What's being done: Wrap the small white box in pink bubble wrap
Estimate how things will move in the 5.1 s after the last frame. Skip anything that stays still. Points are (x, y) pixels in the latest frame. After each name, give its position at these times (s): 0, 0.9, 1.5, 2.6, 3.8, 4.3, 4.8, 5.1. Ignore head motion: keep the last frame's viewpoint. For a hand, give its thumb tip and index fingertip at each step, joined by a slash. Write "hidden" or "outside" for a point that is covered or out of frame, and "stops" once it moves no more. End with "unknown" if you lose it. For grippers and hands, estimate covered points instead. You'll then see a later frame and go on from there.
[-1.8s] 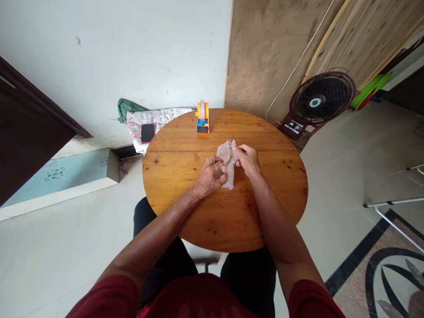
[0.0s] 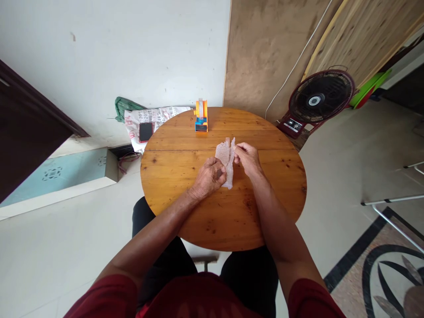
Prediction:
right hand: (232, 146)/(234, 150) (227, 153)/(226, 153) (229, 153)/(228, 154) (227, 155)/(230, 154) (228, 148)/(231, 149) (227, 147)/(230, 149) stops

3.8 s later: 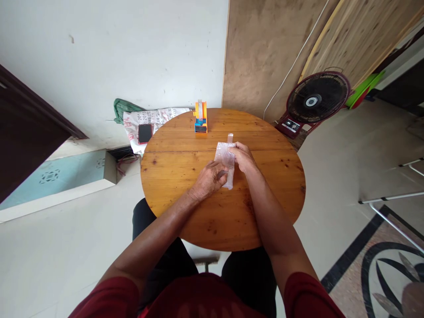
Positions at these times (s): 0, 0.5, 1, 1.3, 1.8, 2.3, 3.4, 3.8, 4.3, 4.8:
pink bubble wrap sheet: (226, 163) (225, 163) (226, 163) (226, 162) (225, 162) (225, 165) (226, 175) (225, 177) (224, 181) (220, 185)
left hand: (224, 174)/(228, 173) (224, 175)/(227, 172) (224, 174)/(227, 173) (223, 174)/(226, 172) (224, 174)/(225, 171) (222, 174)/(216, 164) (221, 175)/(223, 169) (221, 176)/(223, 169) (224, 178)/(224, 174) (213, 193)/(222, 171)
right hand: (228, 149)/(230, 150) (227, 148)/(230, 150) (227, 149)/(227, 149) (228, 149)/(228, 147) (226, 147)/(228, 147) (227, 154)/(230, 155) (230, 170)/(228, 171) (229, 174)/(228, 174) (228, 180)/(225, 178) (225, 191)/(217, 186)

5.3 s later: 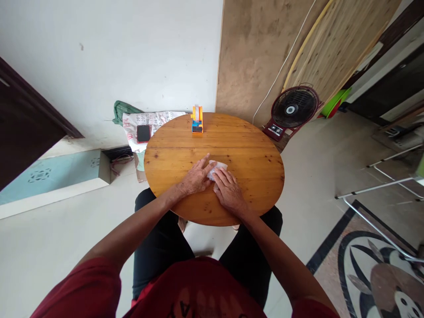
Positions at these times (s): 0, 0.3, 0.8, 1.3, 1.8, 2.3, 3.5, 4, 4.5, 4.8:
pink bubble wrap sheet: (217, 170) (214, 178) (217, 168) (217, 163) (217, 161) (216, 160) (214, 159) (214, 159) (216, 161) (215, 163)
left hand: (210, 181)/(216, 163) (212, 178)/(224, 166) (222, 174)/(224, 167) (219, 156)/(217, 165) (220, 158)/(218, 159) (218, 156)/(219, 155) (217, 156)/(218, 153) (217, 156)/(218, 154) (219, 159)/(220, 156) (218, 160)/(220, 159)
right hand: (217, 188)/(211, 174) (215, 188)/(212, 176) (218, 180)/(214, 162) (218, 166)/(217, 149) (217, 162)/(219, 148) (219, 160)/(221, 147) (222, 158)/(224, 148) (220, 161)/(221, 150) (218, 162)/(219, 150) (219, 160)/(218, 154)

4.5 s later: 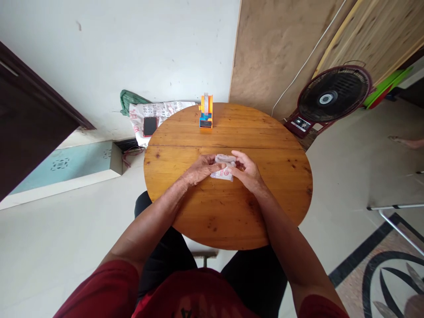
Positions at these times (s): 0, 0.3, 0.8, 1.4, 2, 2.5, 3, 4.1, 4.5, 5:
left hand: (228, 166)/(231, 160) (227, 167)/(230, 163) (229, 172)/(229, 164) (230, 172)/(230, 165) (227, 162)/(229, 163) (224, 159)/(227, 164) (224, 159)/(226, 163) (219, 164)/(227, 164) (218, 161)/(227, 160) (221, 163)/(227, 164)
right hand: (227, 168)/(230, 152) (229, 166)/(228, 156) (236, 157)/(234, 157) (234, 159)/(230, 162) (230, 164)/(224, 167) (227, 172)/(222, 172) (224, 175)/(227, 151) stops

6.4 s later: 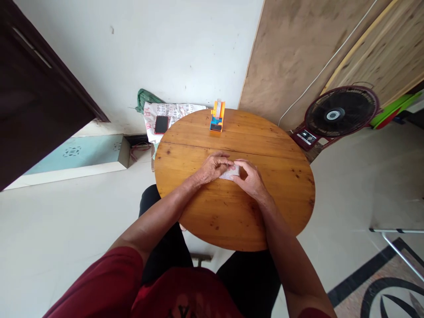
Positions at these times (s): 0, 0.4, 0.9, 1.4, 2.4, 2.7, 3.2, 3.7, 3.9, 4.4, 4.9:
small white box: (231, 170) (230, 170) (232, 169) (233, 169) (233, 170) (234, 171) (235, 173) (236, 176) (236, 179) hidden hidden
left hand: (227, 166)/(234, 166) (227, 166)/(234, 159) (228, 178)/(232, 156) (230, 180)/(234, 155) (230, 177)/(235, 155) (230, 178)/(235, 156) (232, 181)/(236, 157) (235, 184)/(238, 157) (235, 185)/(239, 157) (237, 182)/(239, 158) (235, 170)/(235, 171)
right hand: (233, 176)/(232, 164) (234, 175)/(237, 157) (232, 178)/(233, 160) (234, 178)/(235, 158) (238, 166)/(236, 167) (240, 165)/(237, 167) (243, 162)/(241, 164) (250, 160)/(247, 161) (252, 159)/(249, 161) (256, 157)/(253, 160) (251, 148)/(249, 151)

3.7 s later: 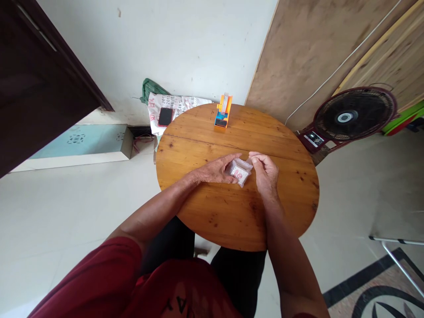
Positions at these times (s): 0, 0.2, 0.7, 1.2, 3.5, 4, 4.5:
pink bubble wrap sheet: (240, 171) (241, 171) (239, 174) (237, 173) (237, 162) (239, 157) (236, 157)
small white box: (239, 174) (239, 177) hidden hidden (230, 172) (236, 166) (236, 166)
left hand: (237, 183)/(242, 155) (237, 184)/(243, 155) (240, 181)/(243, 155) (238, 168)/(238, 169) (235, 157)/(226, 156) (218, 142)/(211, 147) (214, 142)/(212, 138)
right hand: (255, 158)/(251, 160) (257, 158)/(254, 160) (262, 156)/(258, 159) (257, 147)/(255, 149) (250, 149)/(242, 151) (262, 147)/(260, 150) (262, 149)/(263, 147)

